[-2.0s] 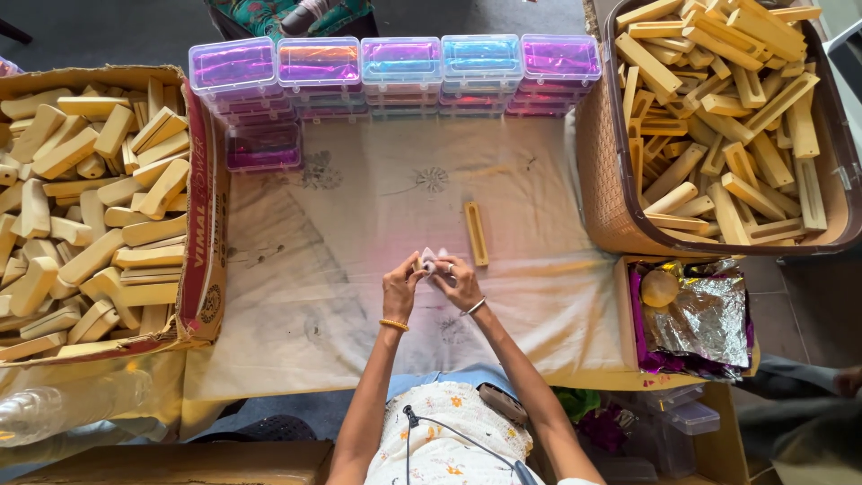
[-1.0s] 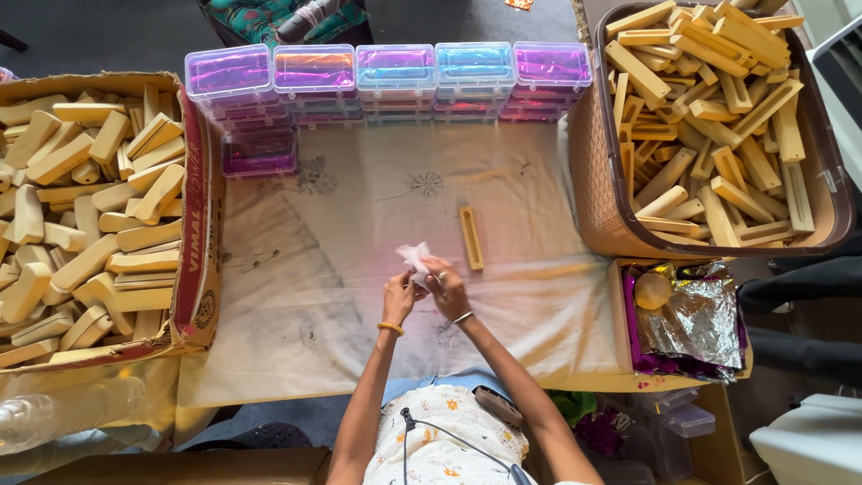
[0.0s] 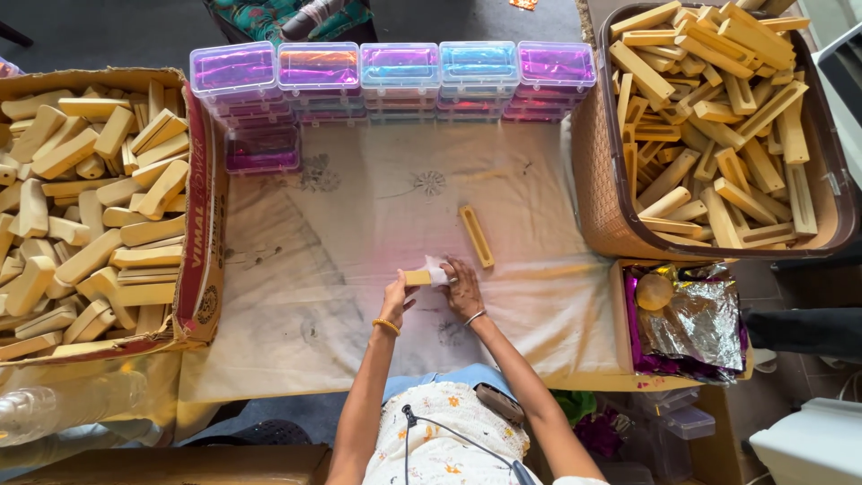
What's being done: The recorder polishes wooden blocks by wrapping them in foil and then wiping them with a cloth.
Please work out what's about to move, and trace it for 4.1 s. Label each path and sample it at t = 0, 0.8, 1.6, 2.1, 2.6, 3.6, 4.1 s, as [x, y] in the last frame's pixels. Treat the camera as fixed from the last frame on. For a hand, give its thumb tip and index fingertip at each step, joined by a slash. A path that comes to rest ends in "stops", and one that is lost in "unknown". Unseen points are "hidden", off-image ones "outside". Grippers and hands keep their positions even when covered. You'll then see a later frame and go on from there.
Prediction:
white wiping cloth: [438, 271] [457, 269] [423, 277] [438, 281] [448, 274] [432, 294] [432, 285]
slotted wooden block: [422, 278] [428, 273] [447, 278] [427, 277] [419, 271] [388, 263] [391, 274]
left hand: [399, 268]/[416, 276] [397, 260]/[411, 268] [407, 265]/[424, 271] [409, 262]/[423, 273] [385, 258]/[404, 268] [406, 269]/[398, 270] [399, 269]/[400, 270]
right hand: [441, 286]/[440, 262] [432, 288]/[447, 261] [422, 285]/[426, 263] [427, 295]/[433, 277] [440, 274]/[446, 264] [437, 268]/[439, 265] [424, 305]/[424, 285]

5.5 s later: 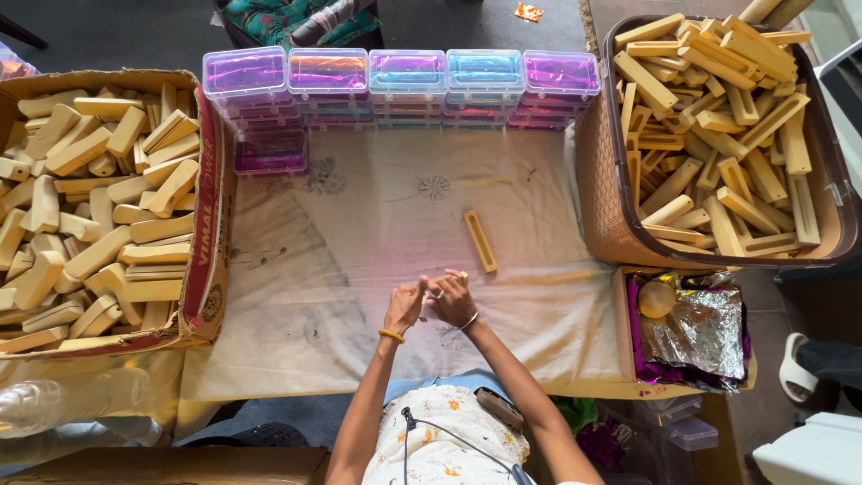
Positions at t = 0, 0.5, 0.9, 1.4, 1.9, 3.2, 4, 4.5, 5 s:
white wiping cloth: [432, 288] [438, 287] [452, 281] [446, 284] [456, 269] [446, 280] [427, 282] [427, 279] [460, 275]
slotted wooden block: hidden [424, 298] [431, 294] [435, 290] [425, 282] stops
left hand: [419, 274]/[416, 304] [426, 281]/[424, 298] [428, 281]/[426, 291] [436, 289]/[425, 291] [423, 289]/[410, 273] [417, 285]/[416, 259] [417, 286]/[418, 260] [418, 285]/[419, 258] [413, 289]/[405, 265]
right hand: [424, 297]/[427, 279] [431, 289]/[438, 282] [466, 264]/[460, 276] [462, 263]/[454, 282] [461, 272]/[464, 264] [449, 283]/[443, 277] [437, 282]/[435, 274] [440, 282]/[437, 274] [465, 273]/[466, 260]

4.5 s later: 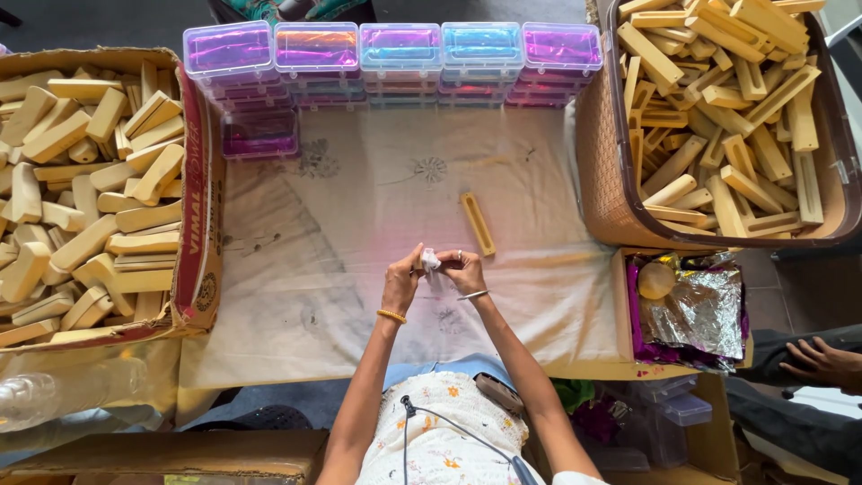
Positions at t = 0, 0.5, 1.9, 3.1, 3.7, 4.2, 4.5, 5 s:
white wiping cloth: [430, 261] [463, 257] [472, 243] [474, 235] [435, 257] [444, 260] [439, 250] [441, 250]
slotted wooden block: [423, 265] [427, 265] [362, 226] stops
slotted wooden block: [478, 225] [478, 225] [469, 227] [437, 266] [430, 257] [437, 262] stops
left hand: [420, 268]/[421, 241] [415, 272]/[407, 248] [385, 270]/[363, 254] [420, 269]/[407, 255] [417, 253]/[415, 229] [423, 256]/[422, 233] [429, 258]/[431, 233] [428, 259]/[433, 233]
right hand: [442, 264]/[439, 257] [468, 255]/[468, 242] [479, 251]/[473, 236] [472, 252]/[479, 243] [446, 271]/[437, 261] [453, 269]/[446, 258] stops

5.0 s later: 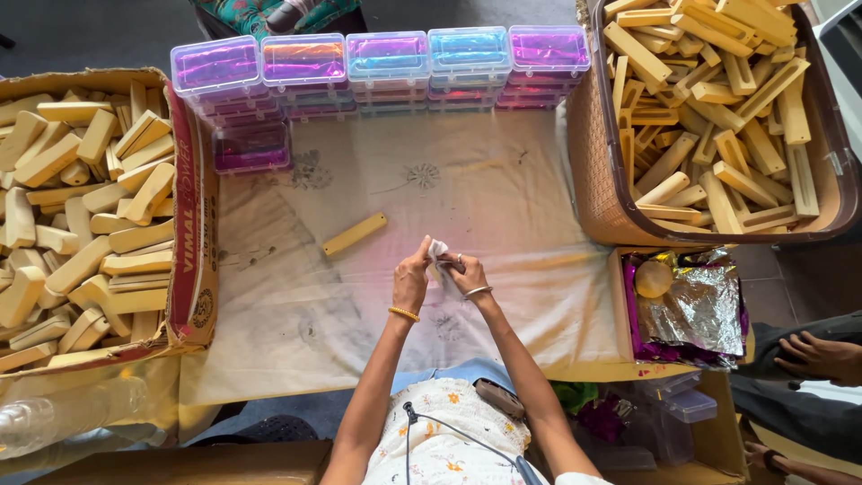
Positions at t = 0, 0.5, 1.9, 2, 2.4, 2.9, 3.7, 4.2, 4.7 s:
white wiping cloth: [438, 252] [438, 260] [432, 231] [432, 232] [440, 251] [433, 244] [433, 245] [433, 240] [430, 233]
right hand: [447, 265]/[441, 255] [437, 269]/[444, 258] [437, 252]/[446, 241] [435, 251]/[444, 242] [440, 259]/[449, 252] [442, 252]/[447, 245] [440, 258]/[443, 245] [441, 255]/[442, 242] [438, 253]/[438, 237]

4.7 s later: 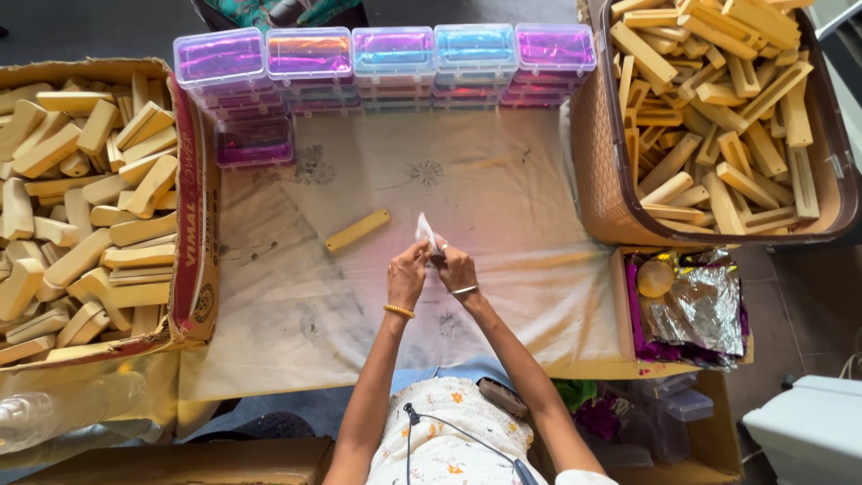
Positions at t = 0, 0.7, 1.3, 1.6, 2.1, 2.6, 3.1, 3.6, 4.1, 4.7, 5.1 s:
white wiping cloth: [426, 234] [426, 232] [422, 233] [434, 249] [440, 237] [432, 266] [459, 273] [458, 274] [462, 264] [450, 266] [434, 243]
slotted wooden block: [434, 253] [437, 249] [433, 249] [431, 250] [397, 269] [416, 274] [437, 279] [437, 275] [433, 269] [436, 260] [438, 256]
left hand: [426, 252]/[425, 238] [428, 253]/[428, 238] [426, 251]/[423, 236] [425, 250]/[418, 235] [404, 253]/[398, 252] [439, 264]/[441, 286] [431, 283]/[422, 297] [440, 280]/[423, 291] [422, 268]/[412, 262] [425, 256]/[419, 247] [436, 257]/[432, 241]
right hand: [434, 254]/[434, 238] [437, 252]/[436, 236] [435, 250]/[432, 235] [439, 260]/[439, 252] [443, 253]/[443, 241] [435, 264]/[431, 258] [462, 244]/[454, 258] [459, 245]/[456, 260] [455, 250]/[468, 250] [450, 268]/[448, 253] [440, 260]/[441, 244]

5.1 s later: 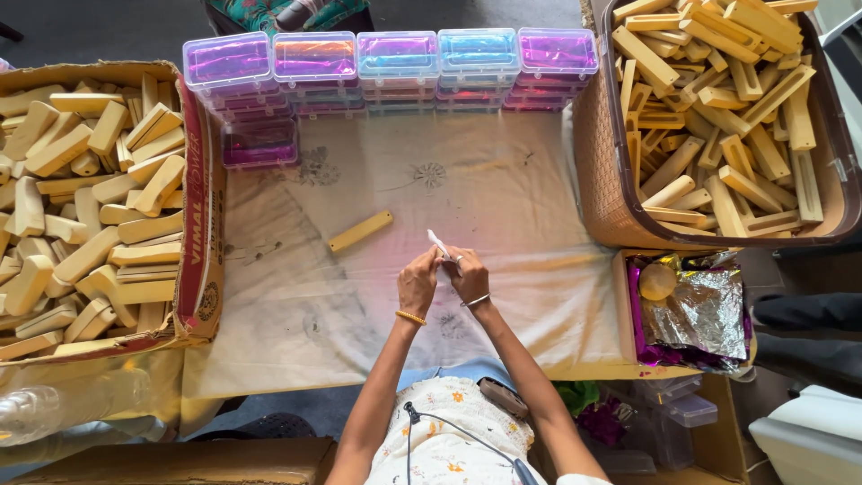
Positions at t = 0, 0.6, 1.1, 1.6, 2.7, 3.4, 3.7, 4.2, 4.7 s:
white wiping cloth: [438, 244] [432, 243] [433, 253] [438, 241] [449, 273] [442, 251] [457, 260] [460, 264] [457, 272]
slotted wooden block: [442, 257] [432, 252] [430, 257] [443, 253] [442, 258] [439, 274] [446, 279] [445, 290] [447, 282]
left hand: [439, 258]/[435, 242] [422, 250]/[418, 247] [420, 256]/[415, 247] [440, 251]/[438, 243] [445, 267]/[439, 251] [450, 279]/[438, 281] [454, 291]/[436, 277] [451, 277]/[451, 299] [454, 290]/[437, 286]
right hand: [443, 261]/[445, 245] [440, 256]/[442, 246] [441, 260]/[442, 251] [444, 254]/[446, 244] [442, 272]/[446, 272] [447, 253]/[446, 245] [473, 243]/[462, 255] [488, 243]/[456, 244] [455, 249]/[454, 264]

